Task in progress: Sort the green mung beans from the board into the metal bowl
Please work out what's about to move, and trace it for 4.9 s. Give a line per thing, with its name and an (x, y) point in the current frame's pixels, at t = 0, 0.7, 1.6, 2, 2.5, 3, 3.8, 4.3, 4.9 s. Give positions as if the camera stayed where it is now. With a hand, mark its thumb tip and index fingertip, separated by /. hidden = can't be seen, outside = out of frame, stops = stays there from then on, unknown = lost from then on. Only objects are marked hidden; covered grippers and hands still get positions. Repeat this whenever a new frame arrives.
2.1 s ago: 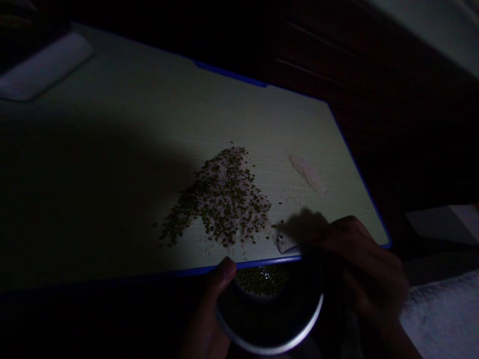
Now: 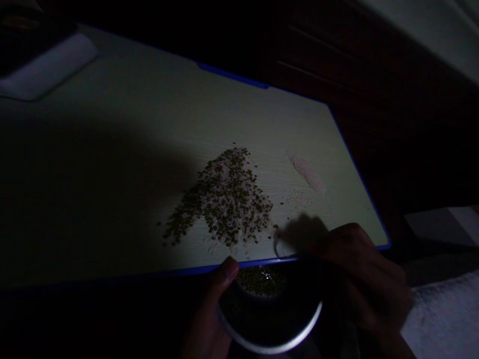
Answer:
clear plastic spoon: (293, 247) (296, 193) (290, 211) (293, 219) (289, 218) (284, 197) (305, 234) (305, 246) (305, 235)
right hand: (334, 270)/(315, 256) (328, 217)/(312, 199) (326, 229)/(308, 218) (329, 238)/(309, 227) (323, 239)/(305, 223) (317, 222)/(297, 206) (342, 257)/(328, 242) (345, 267)/(328, 255) (338, 252)/(325, 242)

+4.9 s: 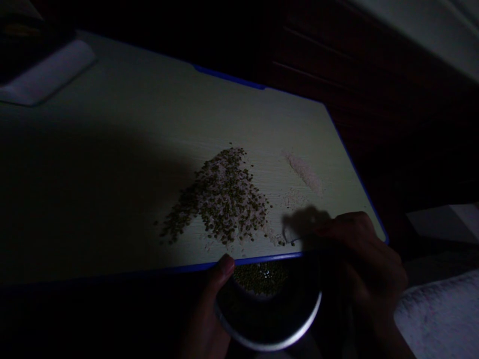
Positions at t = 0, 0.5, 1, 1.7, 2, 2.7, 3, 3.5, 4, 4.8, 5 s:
clear plastic spoon: (300, 232) (305, 241) (294, 228) (294, 232) (295, 244) (295, 227) (290, 231) (288, 238) (286, 239) (303, 209) (300, 198)
right hand: (333, 249)/(319, 239) (339, 261)/(326, 249) (328, 250)/(314, 234) (329, 253)/(313, 240) (332, 263)/(315, 252) (330, 253)/(316, 235) (324, 254)/(308, 237) (323, 256)/(306, 246) (321, 257)/(303, 248) (345, 233)/(330, 218) (335, 220)/(319, 205)

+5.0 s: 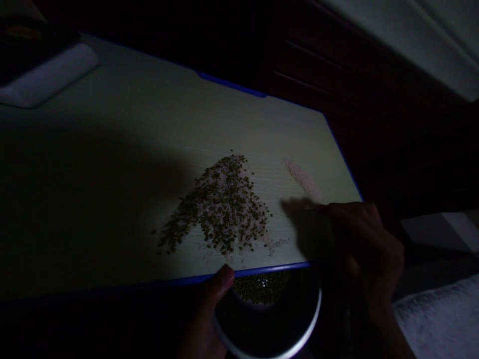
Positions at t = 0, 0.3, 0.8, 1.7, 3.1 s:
clear plastic spoon: (301, 207) (298, 209) (299, 210) (313, 244) (307, 185)
right hand: (336, 230)/(320, 215) (330, 232)/(316, 215) (333, 235)/(314, 216) (361, 276)/(345, 257) (340, 203)/(329, 184)

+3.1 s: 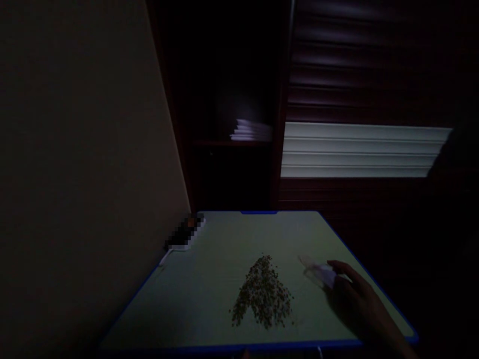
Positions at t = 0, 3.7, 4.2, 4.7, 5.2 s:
clear plastic spoon: (314, 267) (305, 300) (304, 275) (300, 294) (317, 310)
right hand: (339, 278)/(331, 264) (320, 310)/(310, 304) (325, 282)/(315, 272) (315, 296)/(305, 291) (335, 310)/(328, 303)

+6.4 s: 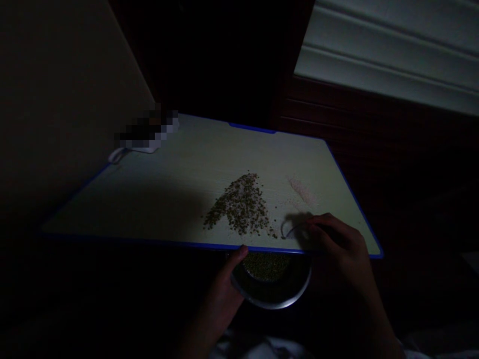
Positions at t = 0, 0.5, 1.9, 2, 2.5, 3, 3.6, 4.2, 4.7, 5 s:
clear plastic spoon: (292, 227) (291, 226) (290, 236) (290, 236) (289, 228) (287, 223) (280, 199) (279, 203) (276, 195) (283, 199)
right hand: (312, 230)/(306, 228) (309, 229)/(301, 224) (308, 236)/(302, 237) (308, 237)/(302, 238) (308, 235)/(300, 230) (308, 236)/(301, 227) (303, 207)/(293, 199) (301, 214)/(290, 204) (297, 202)/(285, 195) (304, 206)/(295, 199)

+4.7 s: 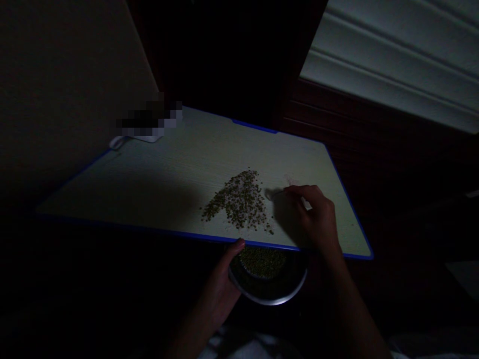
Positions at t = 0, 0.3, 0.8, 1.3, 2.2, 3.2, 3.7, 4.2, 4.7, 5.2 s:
metal bowl: (268, 274) (268, 273) (268, 273) (267, 272) (257, 275) (254, 277) (249, 277) (250, 276) (249, 276) hidden
clear plastic spoon: (275, 192) (282, 196) (279, 203) (280, 211) (294, 226) (286, 228) (282, 228) (281, 225) (278, 225) (279, 231)
left hand: (244, 241)/(250, 236) (245, 241)/(250, 235) (245, 241)/(247, 233) (245, 241)/(247, 232) (239, 246)/(237, 233) (237, 247)/(236, 234) (233, 247)/(232, 234) (232, 246)/(232, 232) (231, 248)/(233, 238) unknown
right hand: (295, 201)/(284, 193) (303, 205)/(294, 197) (297, 207)/(289, 203) (295, 212)/(291, 211) (315, 233)/(309, 229) (306, 243)/(298, 231) (307, 244)/(296, 232) (305, 237)/(293, 229) (301, 236)/(289, 227) (301, 234)/(291, 234)

